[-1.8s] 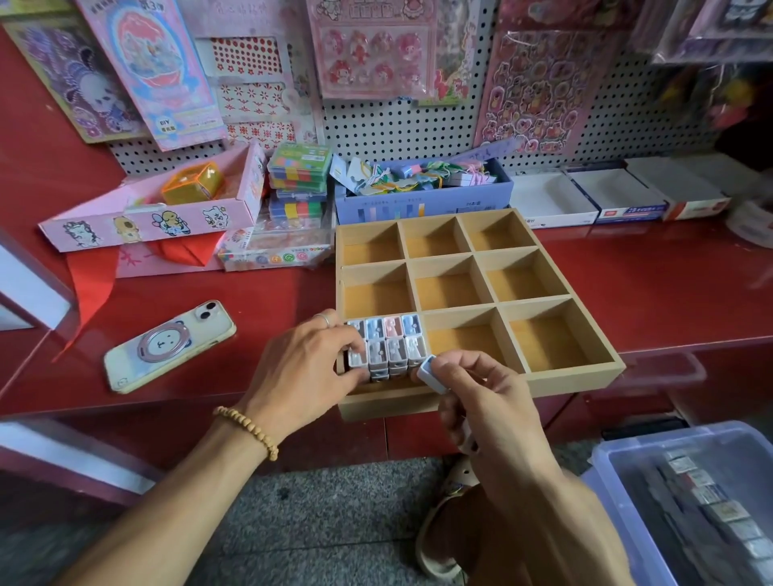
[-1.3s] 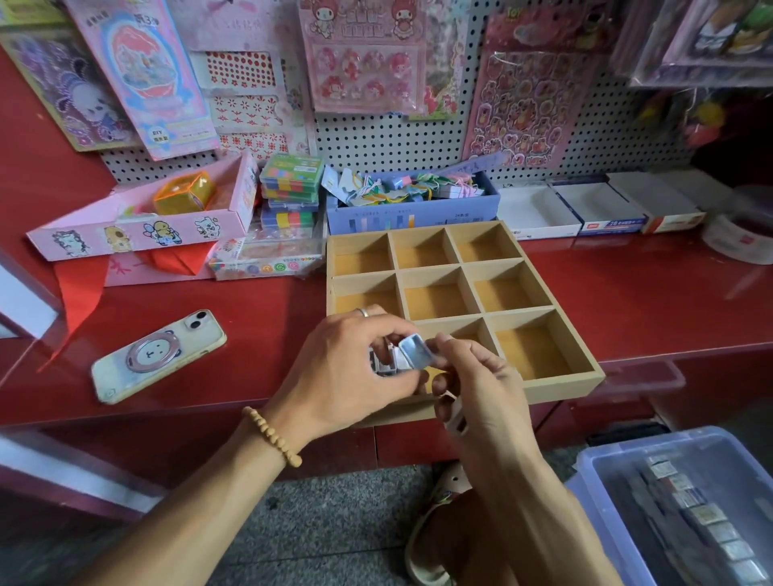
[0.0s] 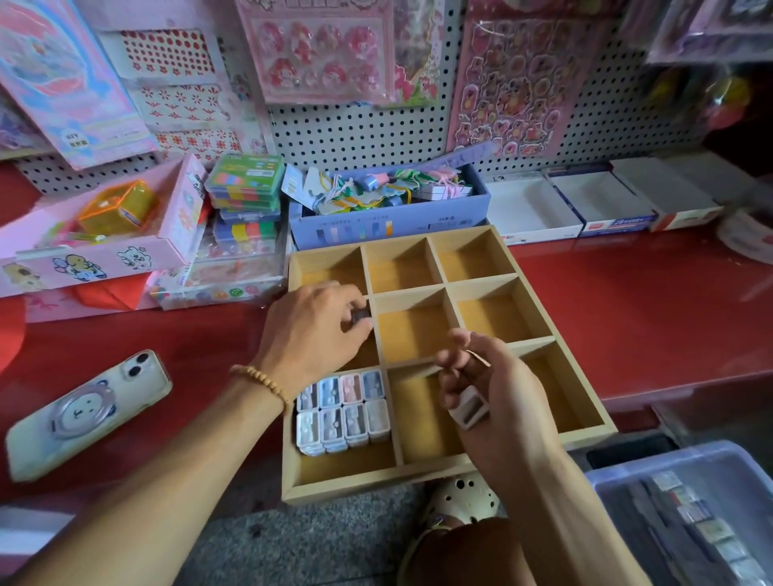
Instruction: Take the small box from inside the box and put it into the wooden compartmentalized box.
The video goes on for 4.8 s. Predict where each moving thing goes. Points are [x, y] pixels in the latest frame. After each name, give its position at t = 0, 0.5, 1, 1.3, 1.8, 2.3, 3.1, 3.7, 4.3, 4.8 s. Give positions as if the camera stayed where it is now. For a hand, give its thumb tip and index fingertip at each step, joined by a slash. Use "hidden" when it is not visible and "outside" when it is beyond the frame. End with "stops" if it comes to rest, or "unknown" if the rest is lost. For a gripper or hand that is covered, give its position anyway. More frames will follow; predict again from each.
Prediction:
small white box-shaped sharpener: [469, 408] [455, 410] [437, 382] [404, 368] [344, 326] stops
handful of small pastel sharpeners: hidden hidden hidden hidden hidden hidden hidden [590, 585] [590, 585] [575, 546]
left hand: [373, 318]/[366, 309] [462, 442]/[473, 399] [455, 424]/[455, 371] [415, 392]/[421, 350] [354, 333]/[354, 303] [355, 326]/[361, 311] outside outside [662, 561]/[649, 552] [661, 560]/[653, 555]
right hand: [458, 338]/[445, 335] [486, 356]/[443, 369] [426, 383]/[433, 415] [413, 357]/[410, 395] [459, 354]/[450, 364] [457, 356]/[450, 365] [760, 490]/[754, 501] outside outside/[641, 575] [597, 572]/[609, 539]

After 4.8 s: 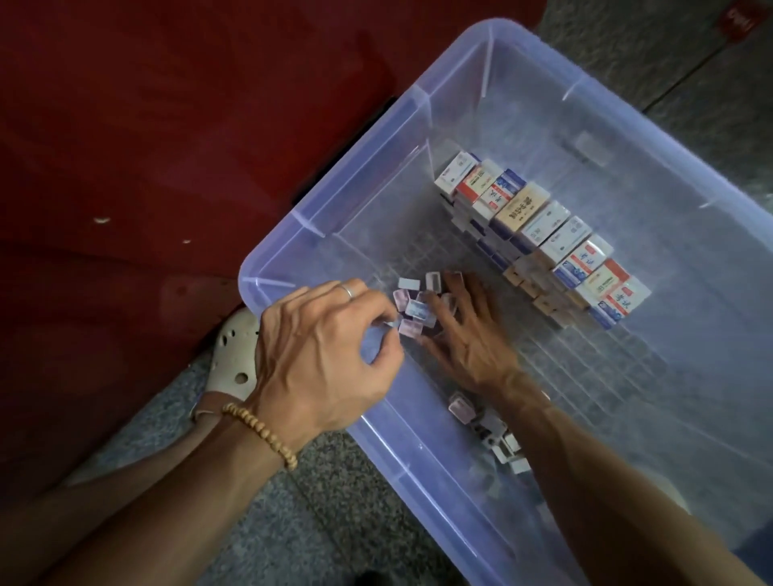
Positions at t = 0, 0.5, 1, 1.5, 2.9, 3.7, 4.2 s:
handful of small pastel sharpeners: [432, 302] [427, 314] [427, 303] [442, 318] [174, 197] hidden outside
right hand: [421, 337]/[430, 290] [413, 338]/[430, 310] [422, 324]/[426, 293] [424, 285]/[412, 289] unknown

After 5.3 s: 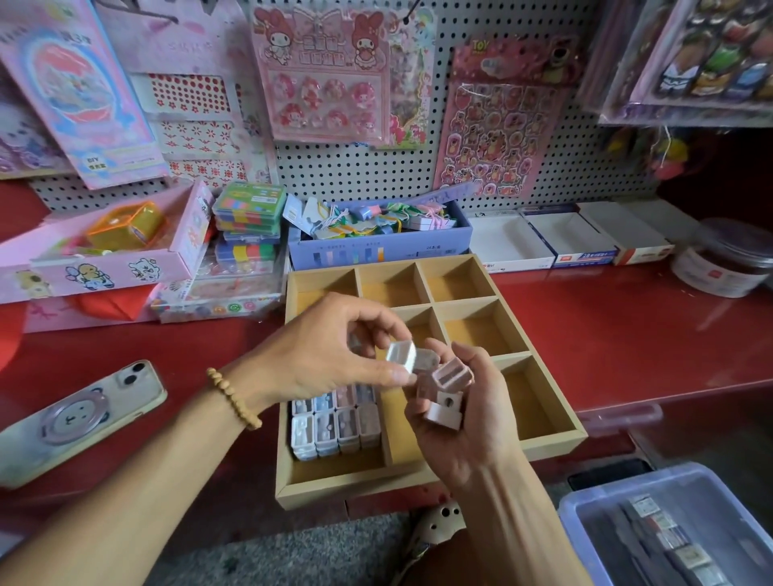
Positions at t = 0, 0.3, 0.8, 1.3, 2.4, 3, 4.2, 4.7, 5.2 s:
handful of small pastel sharpeners: [446, 387] [450, 392] [449, 396] [435, 406] [425, 414] [447, 412] [445, 422] [427, 418] [447, 411]
small white box-shaped sharpener: [401, 355] [304, 341] [306, 346] [306, 338] hidden hidden [302, 341] stops
small off-white box-shaped sharpener: [425, 361] [434, 360] [433, 365] [417, 373] [380, 341] [353, 353] hidden hidden [358, 356]
small pink box-shaped sharpener: [452, 375] [453, 382] [447, 385] [431, 395] [418, 398] [440, 397] [412, 365] [398, 359] [330, 351]
left hand: [410, 385]/[408, 347] [319, 360]/[313, 333] [320, 360]/[314, 333] [331, 336]/[330, 322] [385, 362]/[389, 336] [352, 366]/[361, 338] [416, 390]/[411, 366] [407, 385]/[406, 356] [333, 358]/[345, 343]
right hand: [436, 344]/[418, 340] [431, 348]/[427, 348] [432, 351]/[424, 352] [416, 359]/[402, 361] [405, 359]/[389, 370] [429, 358]/[423, 371] [427, 361]/[409, 379] [398, 350]/[394, 381] [443, 346]/[430, 368]

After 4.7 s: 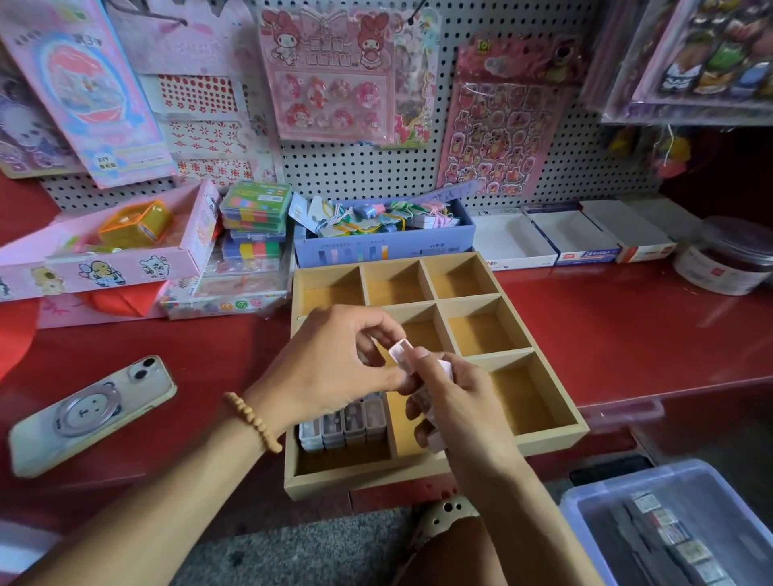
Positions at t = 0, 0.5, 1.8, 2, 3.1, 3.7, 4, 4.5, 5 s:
handful of small pastel sharpeners: [432, 411] [452, 405] [441, 434] [452, 433] [459, 415] [458, 422] [455, 423] [439, 428] [445, 410]
small pink box-shaped sharpener: [403, 354] [337, 347] hidden hidden [347, 355] stops
small pink box-shaped sharpener: hidden hidden [421, 367] [416, 360] [330, 352] [330, 358] stops
small pink box-shaped sharpener: hidden hidden hidden hidden [441, 371] [423, 363] [419, 361] [390, 375] [363, 357]
left hand: [412, 379]/[411, 351] [339, 354]/[350, 339] [417, 398]/[435, 364] [414, 385]/[419, 353] [344, 365]/[338, 338] [337, 366]/[336, 350] [345, 351]/[345, 335] [395, 393]/[411, 360] [375, 385]/[366, 350]
right hand: [404, 345]/[399, 376] [447, 342]/[435, 363] [397, 362]/[393, 380] [416, 362]/[400, 381] [440, 351]/[426, 368] [413, 366]/[408, 378] [410, 364]/[401, 371] [393, 362]/[388, 392] [418, 342]/[405, 354]

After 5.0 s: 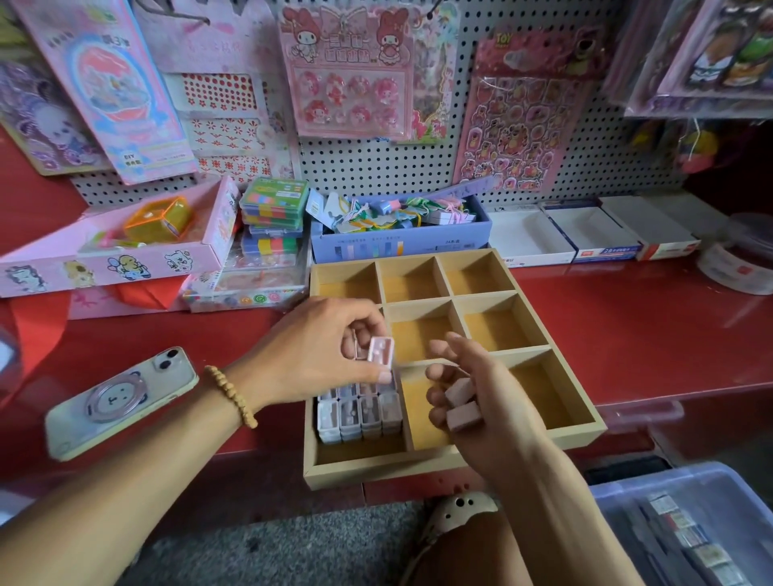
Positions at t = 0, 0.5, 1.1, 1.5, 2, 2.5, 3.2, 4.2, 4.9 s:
handful of small pastel sharpeners: [461, 405] [461, 380] hidden hidden hidden hidden hidden hidden hidden
small pink box-shaped sharpener: [380, 352] [332, 347] [328, 352] [329, 354] [330, 357] [331, 360] [331, 360] [331, 360] hidden
small pink box-shaped sharpener: hidden hidden [422, 360] [401, 351] [391, 347] [382, 347] hidden [373, 322] hidden
small white box-shaped sharpener: hidden hidden [431, 394] [427, 368] [436, 378] [437, 375] [428, 359] [444, 361] [427, 354]
left hand: [393, 379]/[384, 345] [343, 365]/[339, 340] [340, 361]/[340, 334] [385, 355]/[391, 340] [387, 331]/[389, 330] [383, 339]/[381, 336] [388, 351]/[389, 336] [378, 328]/[377, 318] [428, 373]/[430, 356]
right hand: [435, 337]/[422, 349] [444, 369]/[437, 344] [412, 358]/[401, 355] [390, 352]/[393, 358] [386, 361]/[395, 351] [386, 367]/[397, 348] [369, 353]/[390, 320] [446, 354]/[441, 349] [435, 351]/[429, 346]

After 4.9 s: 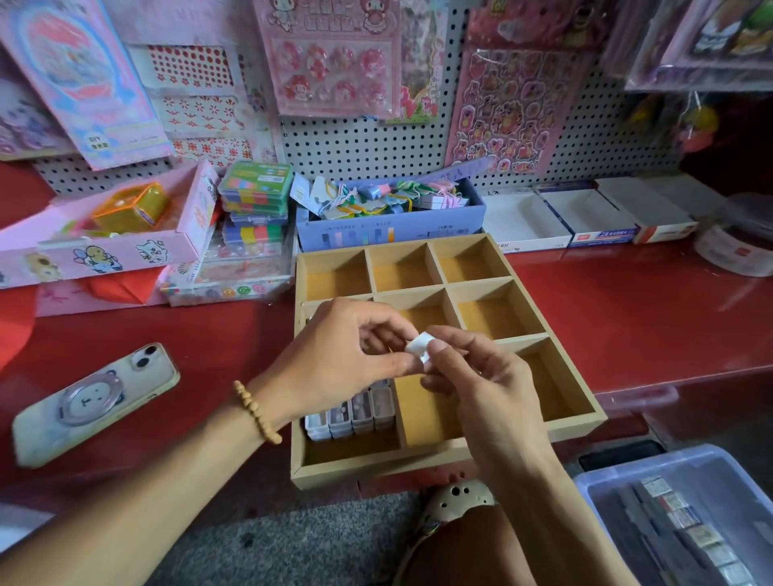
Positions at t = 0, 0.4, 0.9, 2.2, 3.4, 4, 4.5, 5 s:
small white box-shaped sharpener: [420, 347] [416, 356] [349, 323] [356, 315] hidden hidden hidden hidden
handful of small blue and pink sharpeners: hidden hidden hidden hidden [614, 553] [614, 553] [583, 537] [597, 558]
left hand: [422, 366]/[423, 348] [425, 376]/[431, 336] [363, 331]/[357, 309] [426, 363]/[428, 340] [667, 567]/[660, 546] [647, 555]/[637, 537] [641, 554]/[633, 542] [639, 555]/[633, 542]
right hand: [429, 343]/[422, 337] [423, 348]/[420, 344] [458, 340]/[442, 338] [563, 370]/[548, 360] outside [595, 577]/[609, 556] [563, 551]/[566, 536] [578, 562]/[586, 557]

